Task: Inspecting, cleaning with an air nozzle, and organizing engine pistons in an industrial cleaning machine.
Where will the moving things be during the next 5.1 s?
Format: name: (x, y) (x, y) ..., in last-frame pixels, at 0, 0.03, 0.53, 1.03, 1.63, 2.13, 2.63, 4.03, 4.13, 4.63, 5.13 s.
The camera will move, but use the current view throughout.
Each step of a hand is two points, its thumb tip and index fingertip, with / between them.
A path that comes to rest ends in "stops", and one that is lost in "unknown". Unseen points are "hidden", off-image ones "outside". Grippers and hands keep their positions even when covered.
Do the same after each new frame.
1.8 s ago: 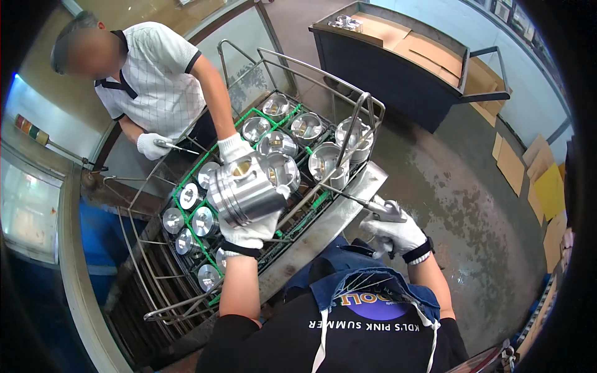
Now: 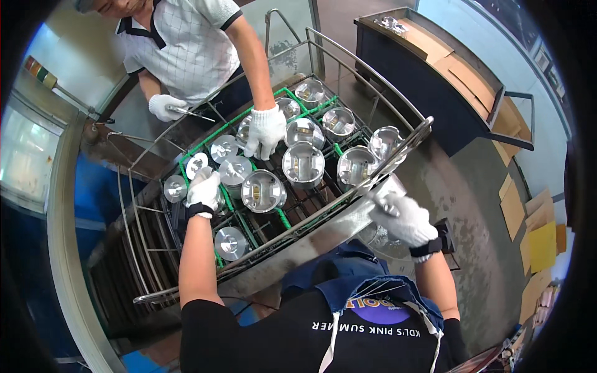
metal air blow gun: (382, 203) (379, 214) (386, 204) (273, 220) (333, 242) (268, 251) stops
silver engine piston: (262, 191) (262, 191) (262, 191) (262, 191) (262, 191) (262, 191) (258, 189) (392, 20) (408, 19) (470, 62) (464, 91)
silver engine piston: (303, 164) (303, 164) (303, 164) (303, 164) (303, 164) (303, 164) (303, 164) (465, 86) (474, 94) (485, 99) (475, 120)
left hand: (217, 172)/(214, 170) (217, 173)/(214, 172) (249, 180)/(244, 176) (203, 211)/(197, 197) (285, 217)/(280, 198) (341, 168)/(327, 176) (274, 167)/(262, 180) (410, 10)/(376, 5) (426, 12)/outside (469, 64)/(464, 60) (469, 104)/(464, 103)
right hand: (368, 220)/(374, 213) (365, 230)/(371, 220) (375, 223)/(382, 218) (276, 230)/(274, 219) (382, 238)/(369, 222) (471, 140)/(467, 126) (378, 118)/(355, 106) (469, 93)/(463, 88) (475, 98)/(471, 97) (481, 100)/(479, 101) (468, 126)/(468, 125)

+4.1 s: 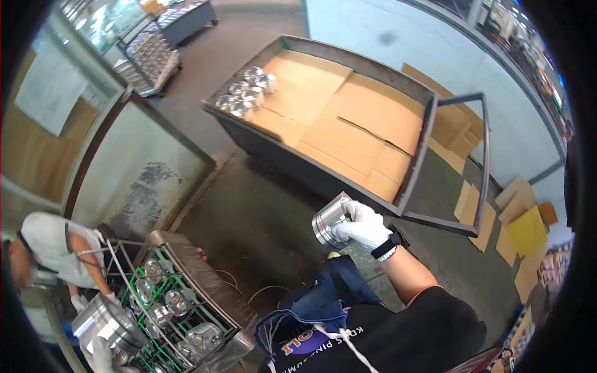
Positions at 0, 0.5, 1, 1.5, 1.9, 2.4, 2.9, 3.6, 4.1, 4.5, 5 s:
silver engine piston: (107, 329) (311, 173) (355, 163) (356, 175) (360, 174) stops
silver engine piston: (333, 222) (385, 174) (382, 197) (381, 197) hidden hidden hidden hidden (385, 189) stops
silver engine piston: (189, 354) (189, 354) (189, 354) (189, 354) (189, 354) (189, 354) (187, 354) (186, 350) (99, 350) (144, 233) (302, 125)
silver engine piston: (204, 339) (204, 339) (204, 339) (204, 339) (204, 339) (204, 339) (212, 332) (135, 334) (206, 225) (333, 146) (333, 165)
left hand: (103, 340)/(89, 326) (313, 174)/(308, 161) (366, 177)/(359, 176) (369, 190)/(366, 182) (309, 246)/(305, 250) outside (188, 356)/(191, 353) (185, 347)/(184, 342) (102, 363)/(93, 352) (145, 252)/(133, 238) (314, 142)/(307, 144)
right hand: (336, 229)/(335, 219) (379, 177)/(379, 174) (371, 206)/(375, 198) (370, 202)/(374, 197) (365, 194)/(361, 182) (187, 310)/(165, 301) (220, 338)/(219, 330) (145, 343)/(143, 332) (212, 230)/(216, 215) (326, 153)/(327, 150) (324, 179)/(324, 172)

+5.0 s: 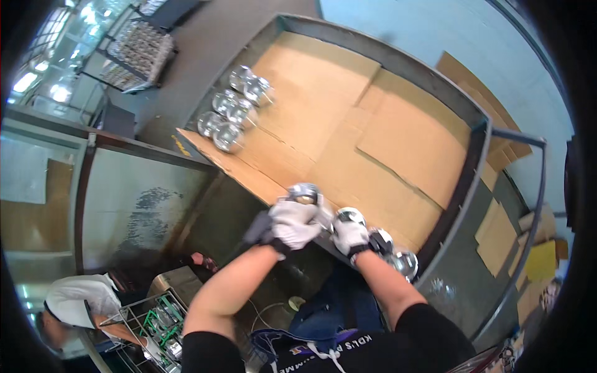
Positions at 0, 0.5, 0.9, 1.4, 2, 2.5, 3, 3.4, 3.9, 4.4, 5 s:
silver engine piston: (304, 201) (318, 205) hidden hidden hidden hidden (318, 208) stops
silver engine piston: (176, 351) (176, 351) (176, 351) (176, 351) (188, 326) outside (229, 359) (361, 308) (425, 225) (421, 237) (423, 231)
silver engine piston: (176, 372) (176, 372) (176, 372) (176, 372) (176, 372) (176, 372) outside outside (300, 285) (398, 203) (398, 210)
left hand: (321, 219)/(312, 216) (326, 218)/(326, 208) (287, 302)/(287, 293) outside outside outside (175, 369)/(175, 366) outside (303, 299)/(304, 274) (407, 218)/(398, 216) (372, 248)/(373, 235)
right hand: (335, 237)/(337, 224) (338, 240)/(343, 229) (277, 241)/(283, 222) outside (193, 327)/(190, 322) outside (237, 354)/(239, 339) (365, 289)/(366, 281) (408, 232)/(414, 227) (400, 245)/(409, 240) (405, 235)/(413, 228)

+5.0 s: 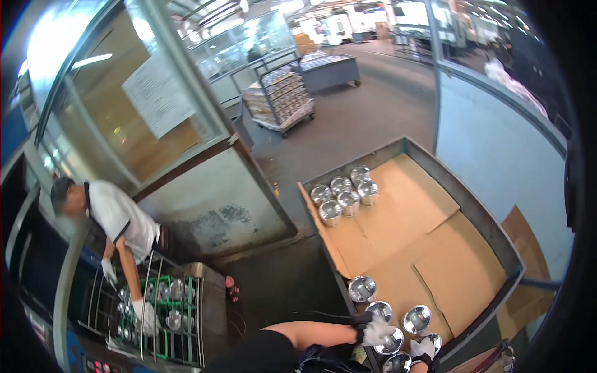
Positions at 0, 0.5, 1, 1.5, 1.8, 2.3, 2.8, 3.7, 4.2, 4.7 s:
silver engine piston: (176, 321) (176, 321) (187, 315) (207, 312) (167, 308) (174, 308) (366, 345) (399, 301) (406, 296) hidden
silver engine piston: hidden (146, 324) (146, 324) (146, 324) (146, 324) (146, 330) (215, 327) (387, 267) (387, 273) hidden
left hand: (385, 338)/(391, 329) (244, 366)/(246, 361) outside outside/(129, 370) (140, 339)/(133, 329) (143, 322)/(145, 320) (104, 292)/(104, 282) (390, 281)/(386, 278) (389, 293)/(391, 285) outside
right hand: (414, 343)/(422, 342) (245, 301)/(243, 285) (183, 318)/(184, 313) (208, 323)/(213, 318) (161, 313)/(164, 304) (166, 320)/(172, 305) (361, 344)/(365, 341) (390, 297)/(393, 300) (393, 300)/(400, 295) (347, 320)/(351, 305)

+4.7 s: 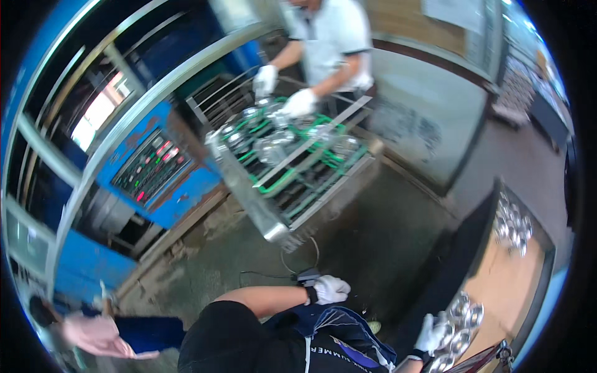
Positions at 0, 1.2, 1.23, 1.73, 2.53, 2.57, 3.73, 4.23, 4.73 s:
metal air blow gun: (215, 143) (215, 143) (215, 143) (215, 143) hidden hidden (238, 142) (230, 198) (229, 199)
silver engine piston: hidden hidden hidden hidden hidden hidden (230, 127) (255, 146) (264, 148)
left hand: (345, 298)/(340, 296) (180, 210)/(177, 209) (180, 204)/(177, 205) (149, 178)/(154, 182) (139, 177)/(146, 172) (139, 178)/(145, 174) (237, 128)/(239, 124) (253, 144)/(263, 138) (262, 148)/(270, 150)
right hand: (429, 318)/(441, 312) (198, 195)/(200, 188) (198, 193)/(200, 186) (172, 175)/(176, 169) (155, 164)/(158, 165) (154, 164)/(156, 164) (229, 141)/(235, 137) (219, 185)/(227, 194) (220, 190)/(225, 196)

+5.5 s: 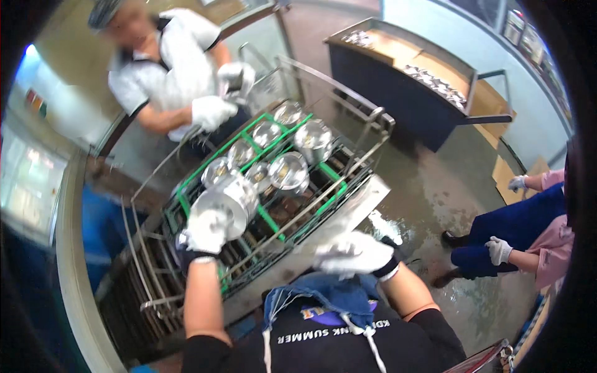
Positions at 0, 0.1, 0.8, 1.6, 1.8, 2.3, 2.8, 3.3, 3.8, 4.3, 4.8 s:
metal air blow gun: (334, 250) (339, 222) (333, 224) (308, 222) (299, 238) (338, 243) (346, 249) (339, 250) (334, 254) (328, 224) (306, 235)
silver engine piston: (227, 206) (234, 200) (226, 205) (254, 201) stops
silver engine piston: (209, 278) (209, 278) (209, 278) (209, 278) (209, 278) hidden hidden hidden (201, 238) (209, 217) (218, 246)
left hand: (219, 209)/(217, 192) (213, 207)/(222, 192) (186, 204)/(206, 203) (235, 203)/(238, 199) (203, 249)/(201, 248) (293, 216)/(293, 215) (277, 224)/(278, 220) (247, 230)/(251, 223) (199, 237)/(205, 222) (188, 225)/(186, 210) (213, 240)/(210, 227)
right hand: (327, 257)/(321, 246) (328, 244)/(326, 238) (325, 235)/(324, 227) (305, 234)/(316, 234) (300, 251)/(304, 244) (331, 256)/(335, 254) (340, 263)/(344, 261) (337, 264)/(342, 263) (324, 263)/(322, 253) (319, 240)/(312, 225) (304, 252)/(293, 240)

